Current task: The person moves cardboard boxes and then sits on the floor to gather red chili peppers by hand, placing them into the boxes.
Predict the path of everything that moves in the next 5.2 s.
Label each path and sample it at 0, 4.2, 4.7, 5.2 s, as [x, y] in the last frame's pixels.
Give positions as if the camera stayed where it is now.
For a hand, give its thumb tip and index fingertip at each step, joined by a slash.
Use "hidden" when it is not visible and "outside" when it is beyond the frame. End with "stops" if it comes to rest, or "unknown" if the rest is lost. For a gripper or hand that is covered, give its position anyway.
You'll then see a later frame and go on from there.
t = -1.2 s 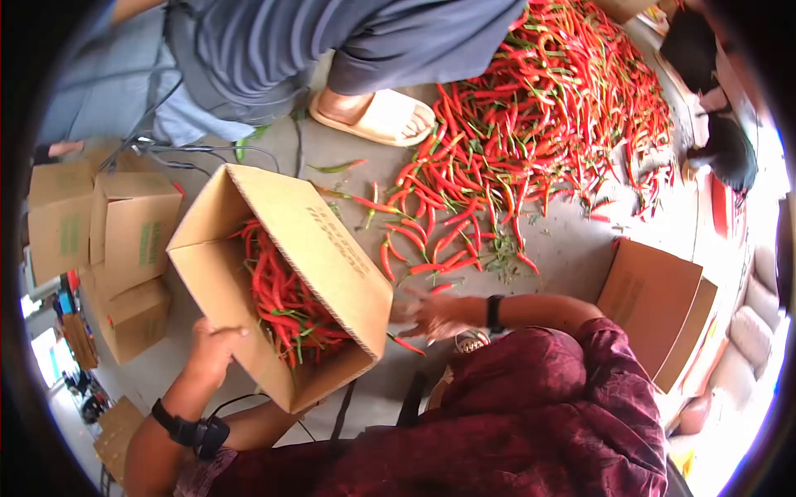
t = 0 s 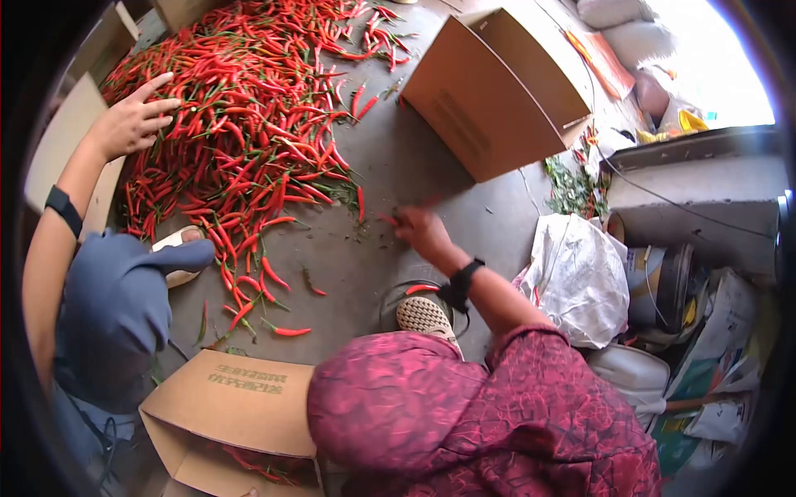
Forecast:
small bunch of chili scraps: hidden [415, 160] [513, 188] [583, 216]
right hand: [396, 231]/[404, 221] [410, 145]/[410, 149] unknown

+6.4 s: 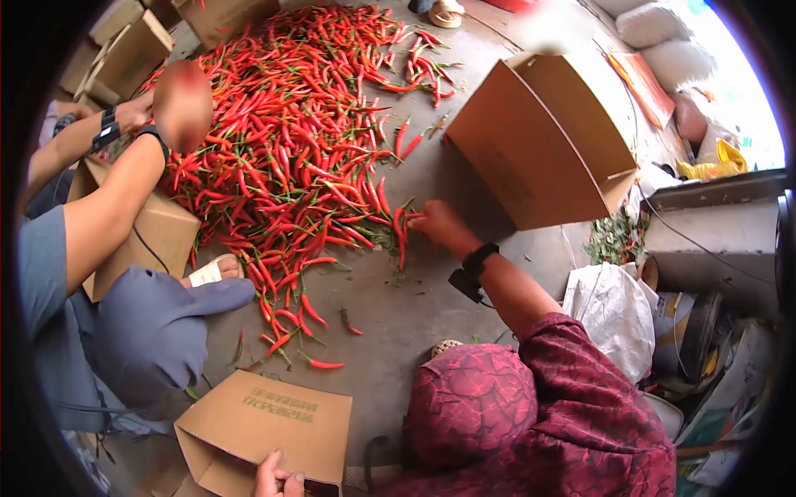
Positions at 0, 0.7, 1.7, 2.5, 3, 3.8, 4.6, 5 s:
handful of red chilies: hidden [315, 181] [300, 337] hidden hidden hidden hidden hidden
left hand: [294, 473]/[278, 454] [279, 485]/[266, 475] [300, 467]/[281, 463] [374, 431]/[348, 413] [304, 329]/[273, 354] [277, 274]/[263, 288] [274, 271]/[272, 281] [275, 239]/[295, 240]
right hand: [414, 221]/[424, 221] [295, 203]/[326, 161] [308, 366]/[252, 298] [353, 377]/[348, 378] [351, 208]/[357, 197] [294, 220]/[283, 216] [341, 161]/[350, 163] [302, 217]/[300, 213]

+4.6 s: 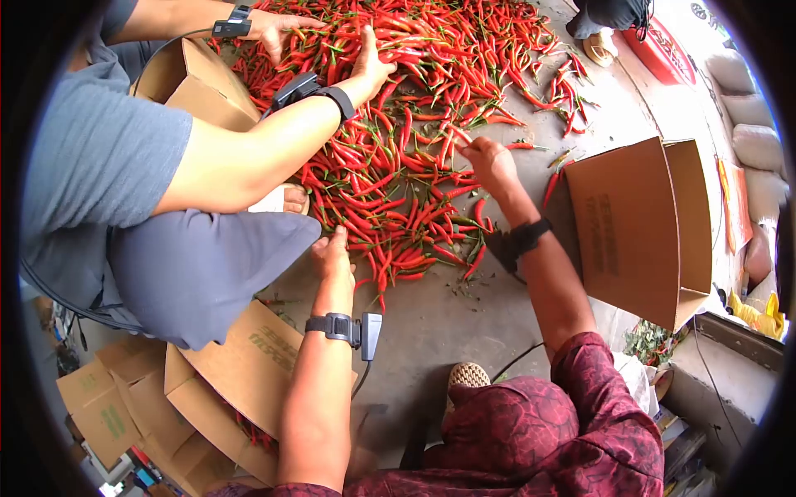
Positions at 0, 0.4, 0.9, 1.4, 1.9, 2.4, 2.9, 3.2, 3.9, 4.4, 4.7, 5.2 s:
handful of red chilies: hidden [381, 220] [391, 238] [384, 292] outside [243, 436] [243, 436] [243, 436] hidden hidden hidden hidden
handful of red chilies: hidden hidden hidden hidden hidden hidden hidden hidden hidden hidden [495, 209] [469, 219]
left hand: [342, 224]/[333, 231] [362, 196]/[377, 203] [394, 228]/[395, 225] [405, 308]/[398, 291] outside/[249, 488] [259, 455]/[227, 435] [252, 444]/[220, 429] [261, 445]/[231, 423] [236, 445]/[209, 420] [236, 446]/[216, 424] [241, 440]/[218, 411] [240, 443]/[216, 414]
right hand: [460, 148]/[467, 154] [394, 184]/[394, 178] [403, 274]/[399, 232] [443, 350]/[432, 321] [387, 332]/[373, 319] [289, 303]/[270, 290] [335, 278]/[332, 276] [397, 273]/[392, 264] [384, 349]/[374, 343] [440, 296]/[437, 289] [478, 228]/[499, 182] [476, 234]/[478, 212]

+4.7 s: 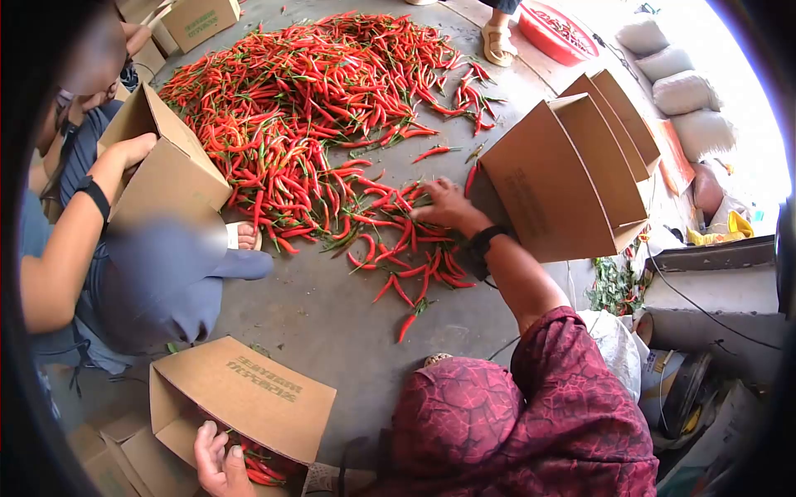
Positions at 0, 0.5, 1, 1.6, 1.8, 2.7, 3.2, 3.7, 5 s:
handful of red chilies: [423, 205] [403, 220] [417, 232] [437, 234] [305, 437] [190, 414] [164, 447] hidden hidden
left hand: [231, 450]/[205, 425] [231, 450]/[203, 428] [221, 466]/[199, 444] [184, 464]/[162, 457] [184, 452]/[180, 448] [202, 454]/[187, 445] [203, 455]/[185, 451] [322, 448]/[303, 421] [374, 271]/[346, 275]
right hand: [411, 224]/[421, 182] [411, 231]/[409, 212] [403, 235]/[418, 219] [431, 255]/[424, 229] [346, 454]/[295, 386] [213, 406]/[196, 401] [209, 463]/[194, 464] [413, 325]/[409, 320] [381, 167]/[376, 158]

